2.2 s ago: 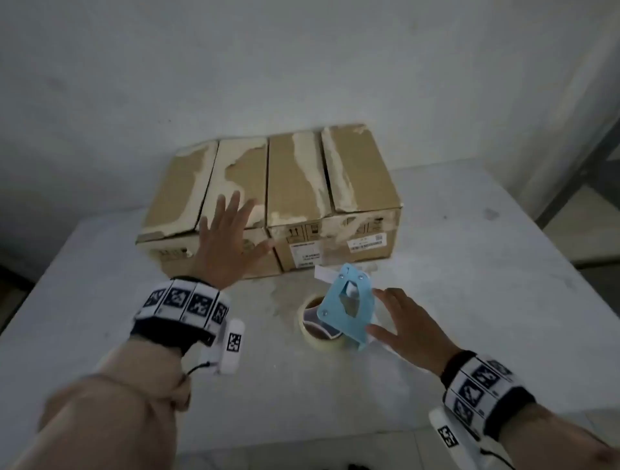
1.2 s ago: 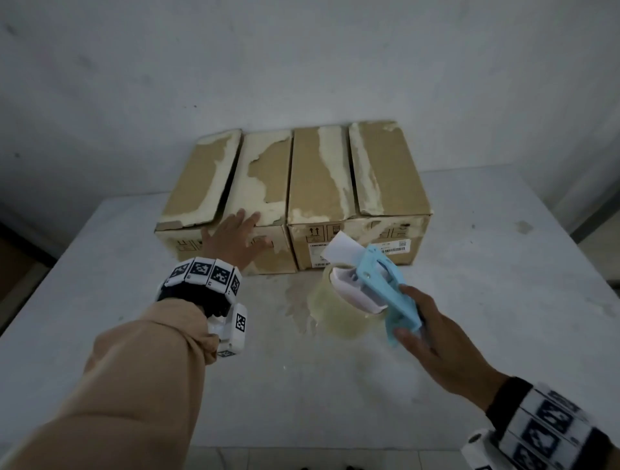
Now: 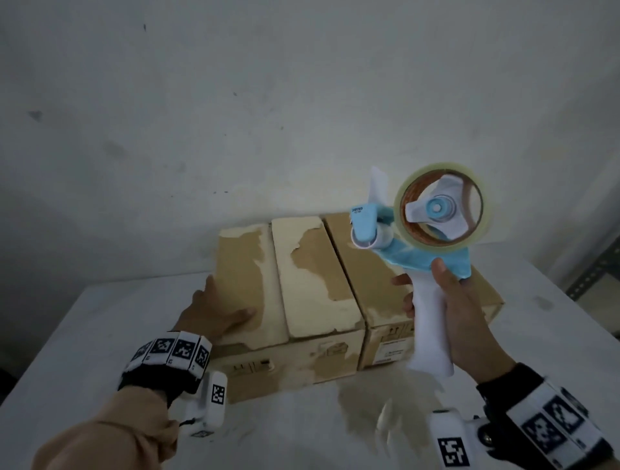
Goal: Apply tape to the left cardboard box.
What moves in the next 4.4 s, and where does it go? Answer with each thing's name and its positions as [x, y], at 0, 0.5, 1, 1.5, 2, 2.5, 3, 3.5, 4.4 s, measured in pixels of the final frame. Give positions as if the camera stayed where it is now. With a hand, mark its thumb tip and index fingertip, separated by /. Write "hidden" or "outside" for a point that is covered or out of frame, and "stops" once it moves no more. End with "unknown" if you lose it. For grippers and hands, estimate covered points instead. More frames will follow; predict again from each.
blue tape dispenser with clear tape roll: [426, 235] [403, 255] [399, 230] [337, 215] [321, 232] [326, 241] [324, 254] [287, 240] [305, 243]
cardboard box with widely torn flaps: [286, 296] [320, 340] [321, 338] [303, 355] [270, 326] stops
cardboard box with dark open seam: [389, 296] [477, 287] [447, 273] stops
left hand: [253, 309]/[210, 276] [311, 374]/[250, 323] [275, 284]/[249, 252] [266, 314]/[235, 299] [261, 243]/[282, 261] [274, 260]/[280, 267] [263, 275]/[264, 278] [256, 273]/[262, 273] [274, 278]/[276, 279]
right hand: [441, 266]/[412, 254] [414, 283]/[407, 267] [411, 261]/[403, 247] [352, 245]/[348, 243] [336, 258]/[331, 253] [339, 272]/[339, 248] [330, 295]/[337, 257] [315, 290]/[327, 254] [323, 279]/[329, 245]

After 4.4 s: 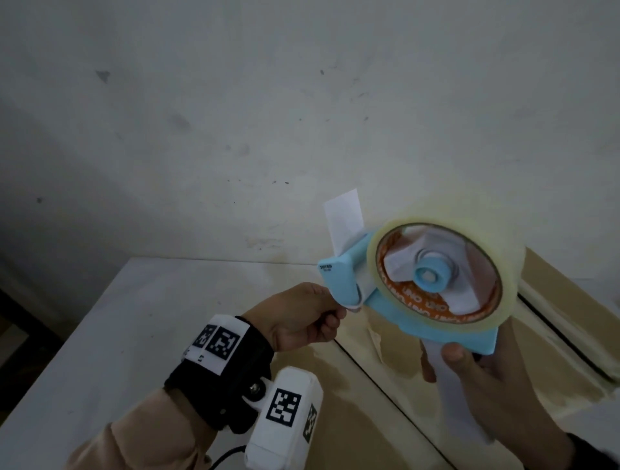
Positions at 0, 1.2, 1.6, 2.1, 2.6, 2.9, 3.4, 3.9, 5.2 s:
blue tape dispenser with clear tape roll: [426, 286] [454, 269] [458, 279] [469, 275] [439, 286] [417, 294] [398, 302] [370, 300] [354, 306]
left hand: [346, 300]/[354, 306] [350, 290]/[371, 299] [355, 291]/[363, 295] [334, 271]/[340, 285] [325, 283]/[327, 303] [309, 285]/[312, 307] [301, 274]/[295, 293] [303, 286]/[296, 297] [296, 308]/[304, 307]
right hand: [461, 348]/[448, 288] [494, 321]/[440, 288] [494, 329]/[444, 287] [486, 319]/[466, 294] unknown

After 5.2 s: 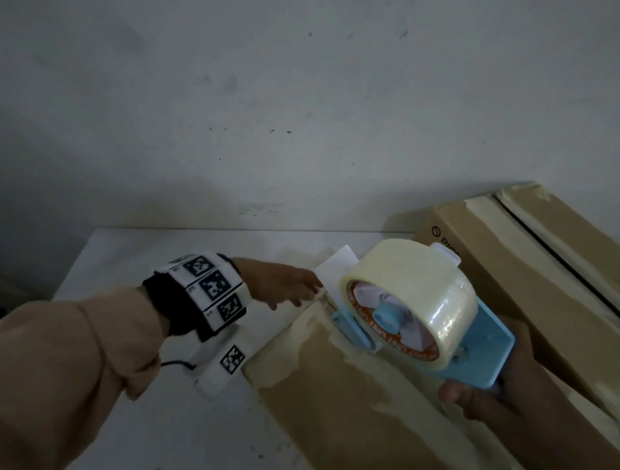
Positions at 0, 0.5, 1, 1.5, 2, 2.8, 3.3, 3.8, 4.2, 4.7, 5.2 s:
blue tape dispenser with clear tape roll: [412, 312] [412, 311] [410, 310] [406, 310] [407, 306] [423, 329] [435, 337] [531, 409] [544, 427] [570, 462] outside
cardboard box with widely torn flaps: [387, 402] [391, 412] [408, 423] [407, 426] [405, 429] [417, 437] [414, 431] [409, 428] [401, 435] [397, 434] [394, 413]
left hand: [311, 294]/[317, 288] [319, 340]/[333, 311] [319, 343]/[332, 319] [318, 339]/[321, 329] [311, 348]/[313, 292] [325, 327]/[330, 288] [325, 322]/[320, 285] [324, 320]/[332, 283] [366, 359]/[365, 319] [374, 360]/[361, 321] [353, 343]/[348, 303]
right hand: [462, 437]/[453, 318] [486, 446]/[457, 316] [436, 401]/[454, 324] [444, 399]/[456, 319] [429, 374]/[459, 332] [463, 421]/[464, 326] [478, 434]/[473, 331] outside/[570, 406] outside/[593, 428] outside outside

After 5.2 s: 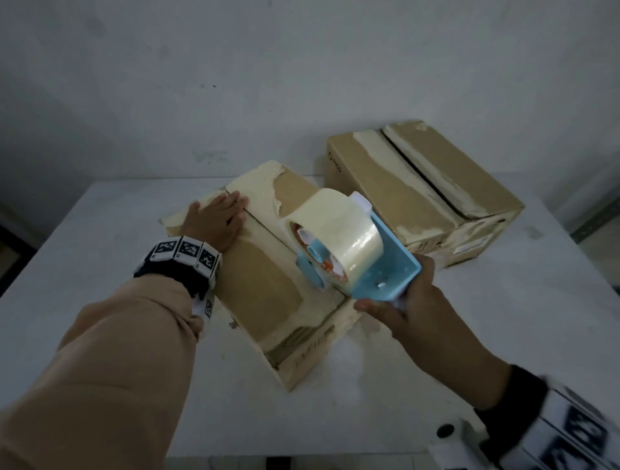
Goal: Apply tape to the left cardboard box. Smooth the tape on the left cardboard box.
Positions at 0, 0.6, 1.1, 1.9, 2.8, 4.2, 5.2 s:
blue tape dispenser with clear tape roll: [347, 248] [330, 228] [398, 291] [358, 262] [338, 296] [346, 330] [330, 340]
cardboard box with widely torn flaps: [271, 262] [260, 244] [278, 244] [253, 227] [260, 223] [256, 218] [248, 213]
left hand: [240, 213]/[245, 194] [288, 255]/[294, 233] [294, 253]/[303, 230] [298, 279]/[304, 236] [301, 281]/[300, 235] [295, 263]/[295, 231] [213, 189]/[215, 172]
right hand: [360, 308]/[389, 255] [347, 284]/[377, 240] [428, 374]/[450, 309] [369, 323]/[393, 279] [360, 335]/[387, 306] [353, 295]/[351, 275] [260, 252]/[266, 235]

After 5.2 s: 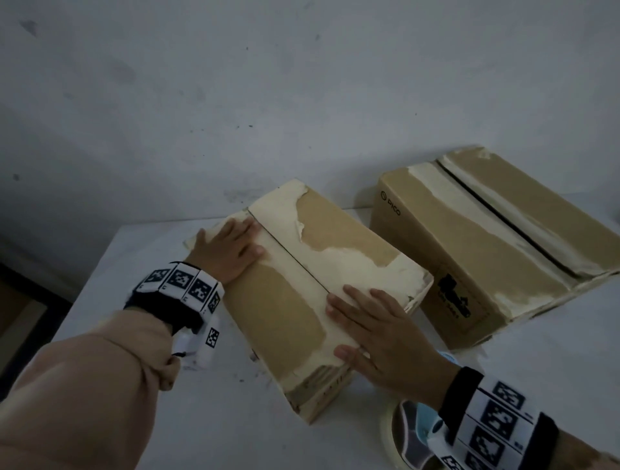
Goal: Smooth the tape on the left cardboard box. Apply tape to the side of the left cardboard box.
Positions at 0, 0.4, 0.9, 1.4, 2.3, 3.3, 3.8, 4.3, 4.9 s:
blue tape dispenser with clear tape roll: [418, 426] [418, 426] [418, 426] [418, 426] [418, 426] [418, 426] [418, 426] [431, 408] [433, 410]
cardboard box with widely torn flaps: [302, 281] [302, 281] [302, 281] [302, 281] [300, 260] [312, 266] [315, 282] [306, 296] [306, 296]
left hand: [259, 247]/[258, 223] [307, 283]/[300, 254] [279, 241]/[270, 212] [276, 242]/[274, 216] [289, 304]/[293, 292] [304, 346]/[297, 317] [330, 347]/[306, 291] [327, 335]/[286, 278] [309, 331]/[284, 286]
right hand: [333, 337]/[330, 305] [320, 325]/[324, 302] [315, 314]/[322, 294] [306, 307]/[314, 293] [329, 303]/[348, 289] [322, 360]/[348, 326] [411, 380]/[417, 323] outside/[450, 390] outside/[462, 406]

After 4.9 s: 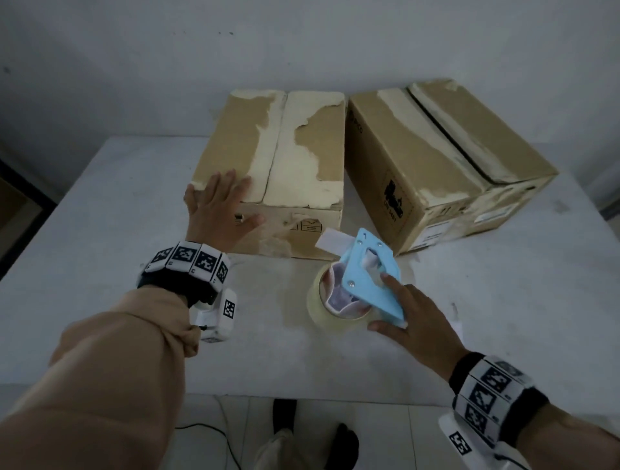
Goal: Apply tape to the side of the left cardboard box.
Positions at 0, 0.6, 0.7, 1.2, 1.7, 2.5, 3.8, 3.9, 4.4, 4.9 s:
blue tape dispenser with clear tape roll: [358, 284] [361, 143] [345, 129] [299, 116] [266, 113] [270, 139] [274, 163] [274, 163] [268, 161] [240, 142]
cardboard box with widely torn flaps: [273, 167] [273, 167] [273, 167] [273, 167] [273, 167] [273, 167] [273, 167] [273, 167] [245, 130] [278, 116]
left hand: [263, 213]/[246, 176] [254, 173]/[263, 197] [250, 164]/[265, 192] [227, 158]/[237, 168] [211, 160]/[217, 163] [172, 177]/[170, 192] [198, 220]/[195, 235] [201, 226]/[201, 239] [208, 183]/[212, 191] [200, 174]/[192, 157]
right hand: [367, 323]/[378, 275] [372, 194]/[390, 154] [360, 166]/[381, 135] [293, 122]/[313, 106] [255, 125]/[277, 91] [278, 152]/[282, 101] [280, 178]/[288, 129] [279, 177]/[286, 128] [275, 180]/[282, 125] [244, 162]/[259, 117]

